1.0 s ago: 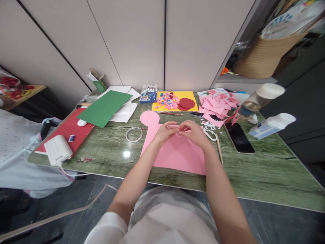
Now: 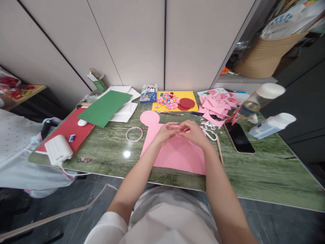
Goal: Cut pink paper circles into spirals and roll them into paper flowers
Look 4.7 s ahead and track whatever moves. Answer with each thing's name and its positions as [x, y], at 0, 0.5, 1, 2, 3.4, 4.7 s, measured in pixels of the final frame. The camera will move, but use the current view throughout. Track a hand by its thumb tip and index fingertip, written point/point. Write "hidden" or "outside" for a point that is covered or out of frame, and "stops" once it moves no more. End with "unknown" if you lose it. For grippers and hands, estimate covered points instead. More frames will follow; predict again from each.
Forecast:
left hand: [180, 131]/[178, 125] [180, 133]/[179, 126] [179, 129]/[176, 124] [184, 131]/[181, 127] [183, 137]/[182, 131] [184, 137]/[183, 131]

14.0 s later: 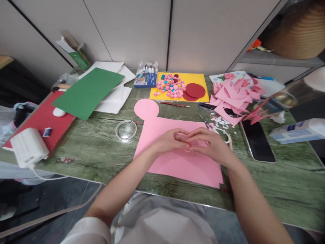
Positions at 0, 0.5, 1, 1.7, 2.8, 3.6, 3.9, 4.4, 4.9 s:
pink paper spiral flower: [188, 145] [190, 139] [189, 138] [188, 136] [189, 140] [189, 137] stops
left hand: [192, 148]/[191, 136] [190, 142]/[189, 132] [190, 142]/[187, 131] [191, 139]/[185, 129] [191, 143]/[188, 133] [190, 139]/[186, 130] [190, 141]/[189, 128] [189, 140]/[191, 126] [188, 138]/[188, 124]
right hand: [189, 148]/[187, 144] [191, 141]/[189, 140] [191, 141]/[189, 138] [191, 138]/[190, 137] [192, 142]/[189, 139] [192, 139]/[192, 136] [192, 139]/[189, 138] [194, 137]/[192, 136] [193, 137]/[191, 135]

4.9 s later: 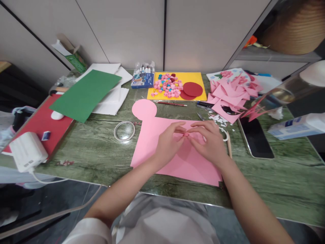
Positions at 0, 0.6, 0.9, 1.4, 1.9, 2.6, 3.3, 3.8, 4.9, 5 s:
pink paper spiral flower: [186, 135] [189, 135] [188, 136] [191, 136] [191, 137] [191, 137] [194, 138] [194, 143] [196, 152] [196, 152]
small white tape backing strip: hidden hidden hidden hidden hidden [189, 130] [192, 133] [194, 137] [197, 144] [198, 144]
left hand: [185, 137]/[185, 124] [188, 140]/[187, 123] [186, 140]/[187, 123] [187, 142]/[186, 125] [186, 142]/[192, 131] [190, 140]/[194, 133] [191, 141]/[193, 136] [194, 147]/[195, 141] [196, 153]/[198, 150] [195, 153]/[197, 149]
right hand: [190, 136]/[188, 134] [193, 137]/[193, 135] [192, 137]/[191, 134] [194, 138]/[193, 137] [195, 139]/[194, 138] [195, 138]/[198, 136] [200, 137]/[200, 131] [199, 142]/[197, 139] [200, 150]/[201, 148] [200, 150]/[201, 147]

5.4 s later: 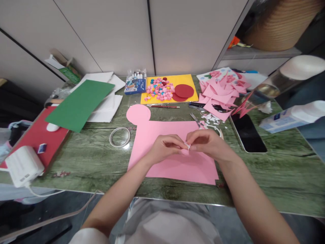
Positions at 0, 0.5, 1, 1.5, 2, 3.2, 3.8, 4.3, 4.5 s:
pink paper spiral flower: [185, 151] [185, 150] [184, 149] [185, 148] [183, 148] [186, 152] [177, 135] stops
small white tape backing strip: [188, 146] [187, 146] [187, 145] hidden hidden [191, 136] hidden hidden hidden
left hand: [187, 154]/[186, 149] [187, 153]/[186, 149] [185, 152]/[185, 147] [185, 153]/[186, 147] [184, 153]/[185, 148] [186, 156]/[186, 151] [180, 137]/[181, 135] [176, 139]/[181, 134] [176, 139]/[181, 135]
right hand: [189, 150]/[187, 145] [189, 149]/[189, 146] [188, 148]/[188, 145] [186, 145]/[187, 146] [189, 148]/[188, 148] [190, 133]/[191, 139] [221, 116]/[221, 109] [186, 143]/[182, 141] [187, 142]/[182, 143]

